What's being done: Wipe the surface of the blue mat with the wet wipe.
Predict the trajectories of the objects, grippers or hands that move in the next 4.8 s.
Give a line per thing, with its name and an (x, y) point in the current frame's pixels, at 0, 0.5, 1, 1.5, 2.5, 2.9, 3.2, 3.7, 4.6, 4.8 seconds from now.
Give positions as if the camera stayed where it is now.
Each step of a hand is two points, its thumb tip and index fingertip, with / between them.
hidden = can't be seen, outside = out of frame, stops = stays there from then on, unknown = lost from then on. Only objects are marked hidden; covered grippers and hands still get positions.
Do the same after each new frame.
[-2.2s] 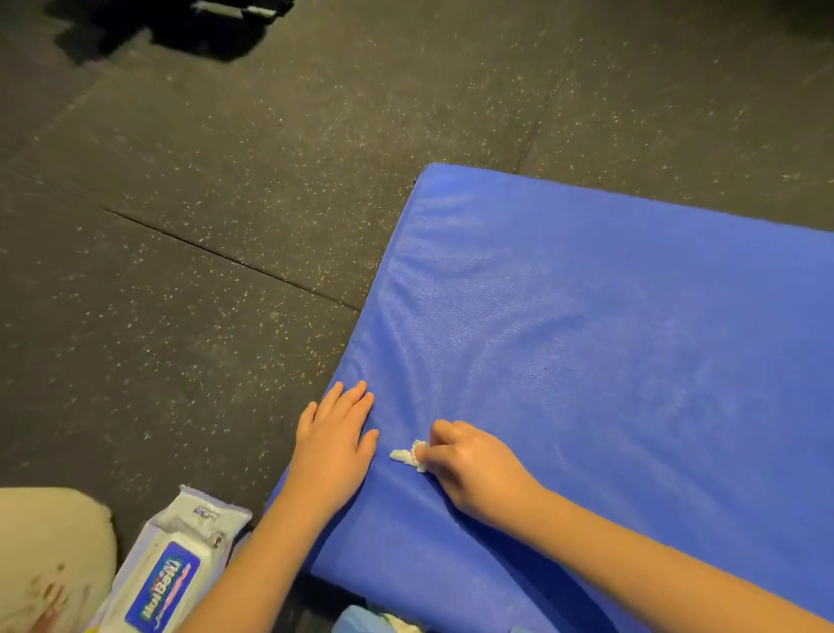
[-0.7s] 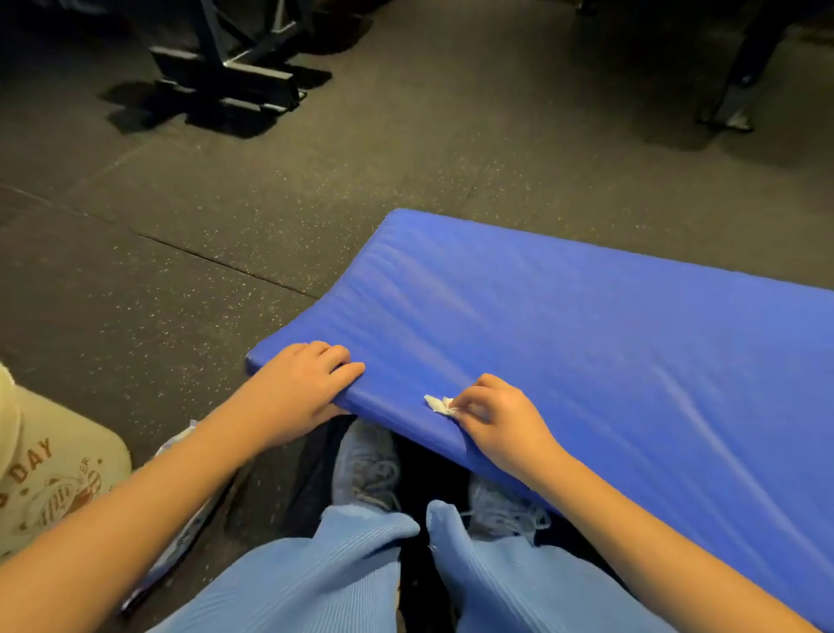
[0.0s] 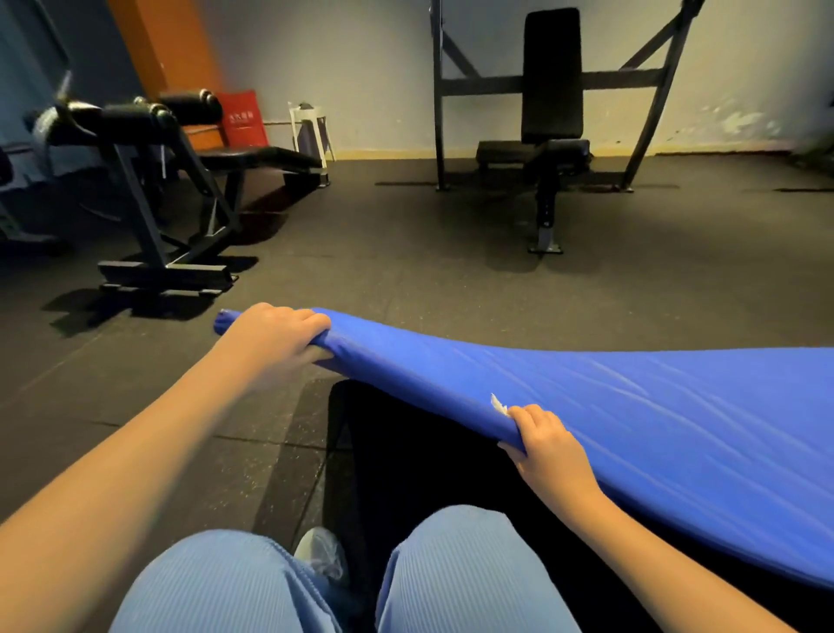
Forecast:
blue padded gym mat: (639, 418) (577, 350) (517, 346) (470, 340) (473, 386) (475, 387) (472, 378) (479, 378) (491, 441) (491, 441)
crumpled white wet wipe: (500, 406) (512, 265) (440, 154) (377, 181) (409, 436) (408, 443) (407, 430) (429, 422) (469, 517) (456, 521)
left hand: (329, 347)/(310, 335) (239, 221)/(236, 212) (90, 161)/(112, 170) (154, 216)/(148, 207) (373, 495)/(372, 443) (354, 523)/(347, 478) (351, 463)/(350, 443) (341, 471)/(339, 433) (365, 559)/(357, 535) (364, 549)/(354, 541)
right hand: (504, 461)/(509, 424) (526, 306)/(526, 275) (457, 212)/(456, 165) (395, 209)/(392, 181) (421, 432)/(424, 438) (423, 459)/(423, 450) (406, 454)/(411, 435) (456, 449)/(433, 421) (494, 560)/(473, 522) (470, 535)/(462, 528)

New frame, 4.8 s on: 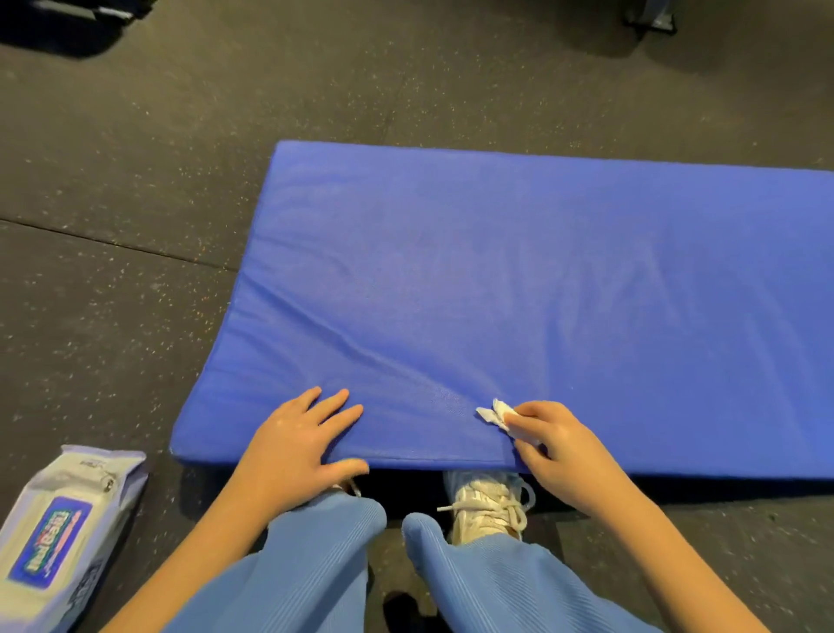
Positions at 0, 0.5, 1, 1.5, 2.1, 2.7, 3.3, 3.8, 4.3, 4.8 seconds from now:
blue padded gym mat: (547, 307) (516, 303) (475, 314) (441, 321) (419, 312) (434, 310) (416, 298) (417, 298) (426, 296) (409, 289)
crumpled white wet wipe: (498, 415) (344, 417) (251, 434) (192, 474) (225, 453) (295, 349) (247, 353) (271, 328) (288, 335) (290, 279)
left hand: (368, 450)/(351, 420) (257, 391)/(223, 371) (212, 380)/(227, 374) (182, 394)/(215, 400) (219, 401)/(223, 409) (230, 388)/(238, 387) (222, 378)/(245, 376) (237, 376)/(250, 365) (270, 351)/(254, 315) (272, 349)/(259, 321)
right hand: (517, 437)/(505, 425) (362, 432)/(357, 420) (271, 452)/(265, 440) (221, 474)/(230, 473) (252, 469)/(265, 471) (302, 357)/(305, 351) (258, 355)/(256, 355) (282, 328)/(296, 335) (290, 336)/(305, 339) (304, 279)/(313, 285)

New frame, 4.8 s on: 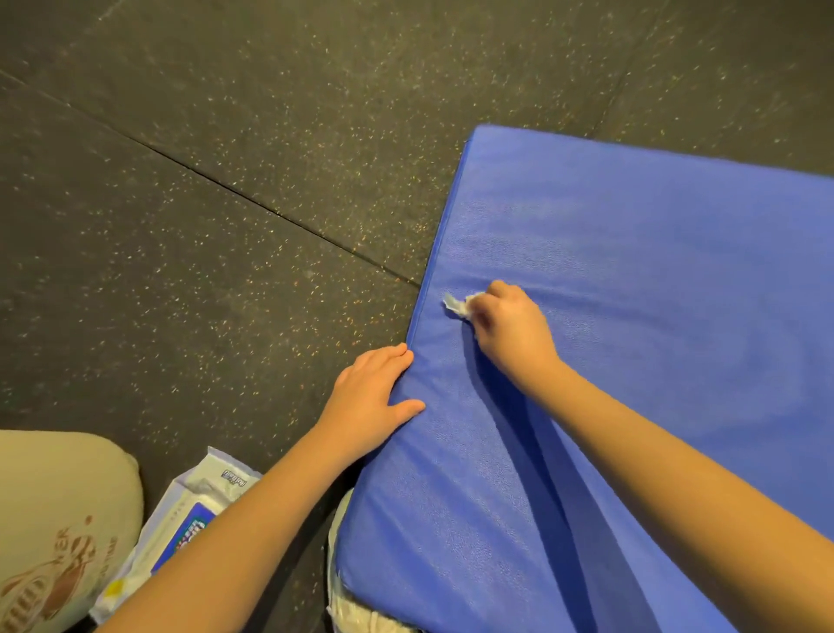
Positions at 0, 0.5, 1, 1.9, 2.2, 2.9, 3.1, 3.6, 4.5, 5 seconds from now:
blue padded gym mat: (625, 372) (632, 363) (634, 342) (650, 332) (646, 329) (664, 315) (667, 314) (664, 319) stops
crumpled white wet wipe: (459, 305) (432, 314) (447, 264) (506, 172) (518, 144) (512, 92) (497, 86) (513, 44) (604, 76) (568, 110)
left hand: (426, 400)/(412, 348) (416, 311)/(423, 293) (446, 235)/(446, 252) (449, 255)/(465, 225) (451, 260)/(463, 233) (493, 214)/(484, 199) (480, 227)/(474, 213) (508, 215)/(481, 118) (503, 217)/(474, 128) (491, 224)/(463, 140)
right hand: (476, 310)/(484, 320) (453, 324)/(449, 329) (469, 275)/(475, 281) (510, 186)/(507, 190) (521, 159)/(514, 161) (520, 108)/(516, 116) (512, 109)/(509, 117) (530, 61)/(521, 73) (608, 92)/(596, 97) (573, 141)/(565, 129)

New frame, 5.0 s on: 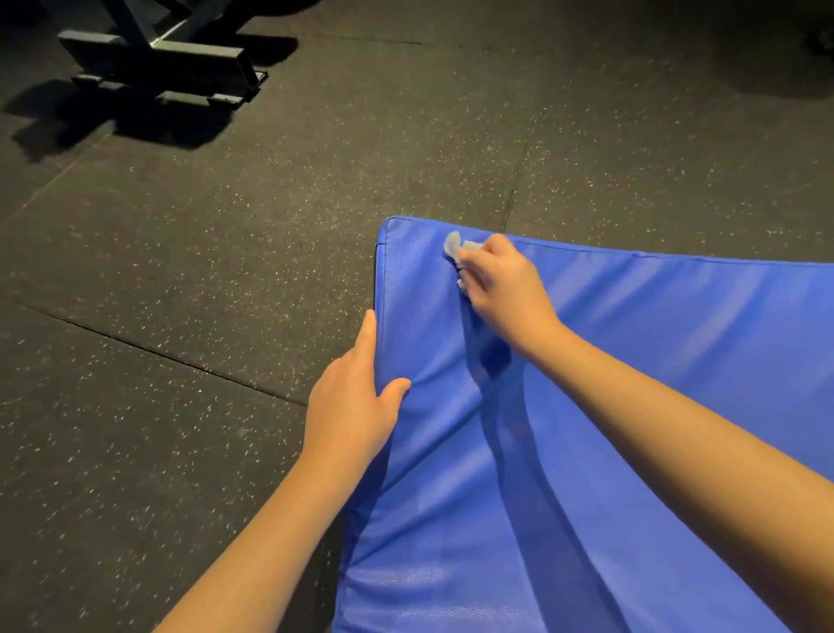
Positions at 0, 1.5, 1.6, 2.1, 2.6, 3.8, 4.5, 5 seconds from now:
blue padded gym mat: (593, 444) (596, 457) (594, 456) (594, 455) (599, 458) (629, 471) stops
crumpled white wet wipe: (459, 251) (514, 278) (482, 277) (420, 308) (517, 303) (458, 397) (488, 389) (464, 491)
left hand: (407, 369)/(365, 298) (401, 364)/(365, 303) (401, 366)/(366, 304) (400, 368)/(367, 306) (401, 366)/(368, 309) (420, 465)/(387, 442) (417, 484)/(388, 452) (429, 538)/(397, 502)
right hand: (469, 275)/(461, 265) (514, 293)/(510, 294) (481, 305)/(476, 301) (428, 334)/(424, 326) (518, 312)/(519, 308) (465, 412)/(464, 410) (491, 412)/(488, 404) (471, 512)/(470, 510)

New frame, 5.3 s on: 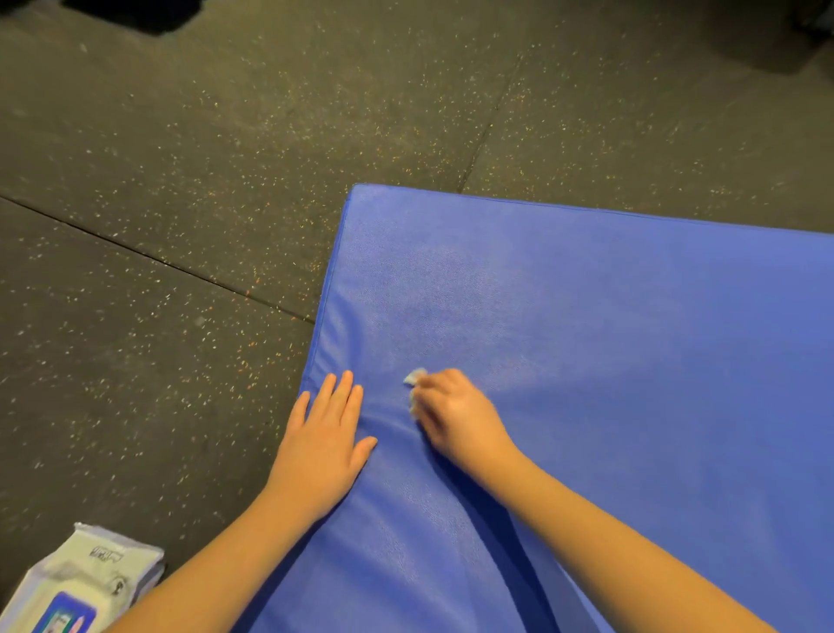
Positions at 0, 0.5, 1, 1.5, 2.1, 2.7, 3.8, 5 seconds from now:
blue padded gym mat: (567, 405) (567, 405) (587, 421) (583, 372) (593, 372) stops
crumpled white wet wipe: (414, 384) (419, 432) (441, 436) (407, 374) (393, 422) (429, 460) (519, 497) (519, 519)
left hand: (366, 444)/(344, 415) (368, 479)/(345, 445) (349, 455)/(299, 396) (341, 369)/(318, 336) (347, 442)/(325, 393) (352, 467)/(328, 414) (391, 495)/(372, 434) (468, 613)/(466, 487)
right hand: (421, 403)/(422, 413) (431, 444)/(429, 454) (448, 446)/(444, 460) (417, 389)/(419, 397) (395, 440)/(399, 445) (433, 469)/(435, 483) (522, 507)/(520, 509) (518, 549)/(516, 541)

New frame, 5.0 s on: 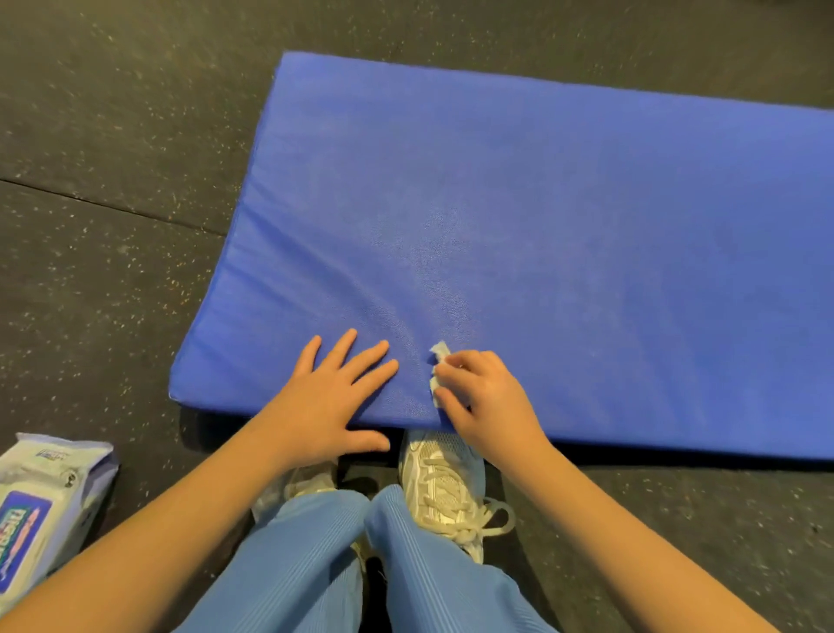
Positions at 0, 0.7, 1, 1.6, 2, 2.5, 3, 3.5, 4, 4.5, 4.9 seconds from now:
blue padded gym mat: (528, 255) (510, 256) (480, 273) (471, 266) stops
crumpled white wet wipe: (439, 367) (408, 382) (366, 412) (410, 320) (421, 294) (403, 252) (387, 244) (402, 247) (419, 270) (434, 206) (422, 181)
left hand: (396, 440)/(393, 351) (329, 394)/(327, 366) (298, 433)/(297, 401) (314, 384)/(311, 350) (325, 356)/(314, 328) (331, 325)/(317, 306) (342, 302)/(326, 283) (343, 303)/(322, 288) (350, 298)/(333, 258) (357, 269)/(336, 262) (361, 230)/(344, 217)
right hand: (438, 388)/(441, 388) (416, 424)/(405, 379) (367, 442)/(360, 416) (414, 337)/(411, 343) (422, 291)/(422, 293) (401, 262)/(408, 275) (390, 258)/(399, 264) (414, 256)/(426, 258) (427, 278)/(442, 278) (436, 215)/(442, 222) (432, 192)/(435, 195)

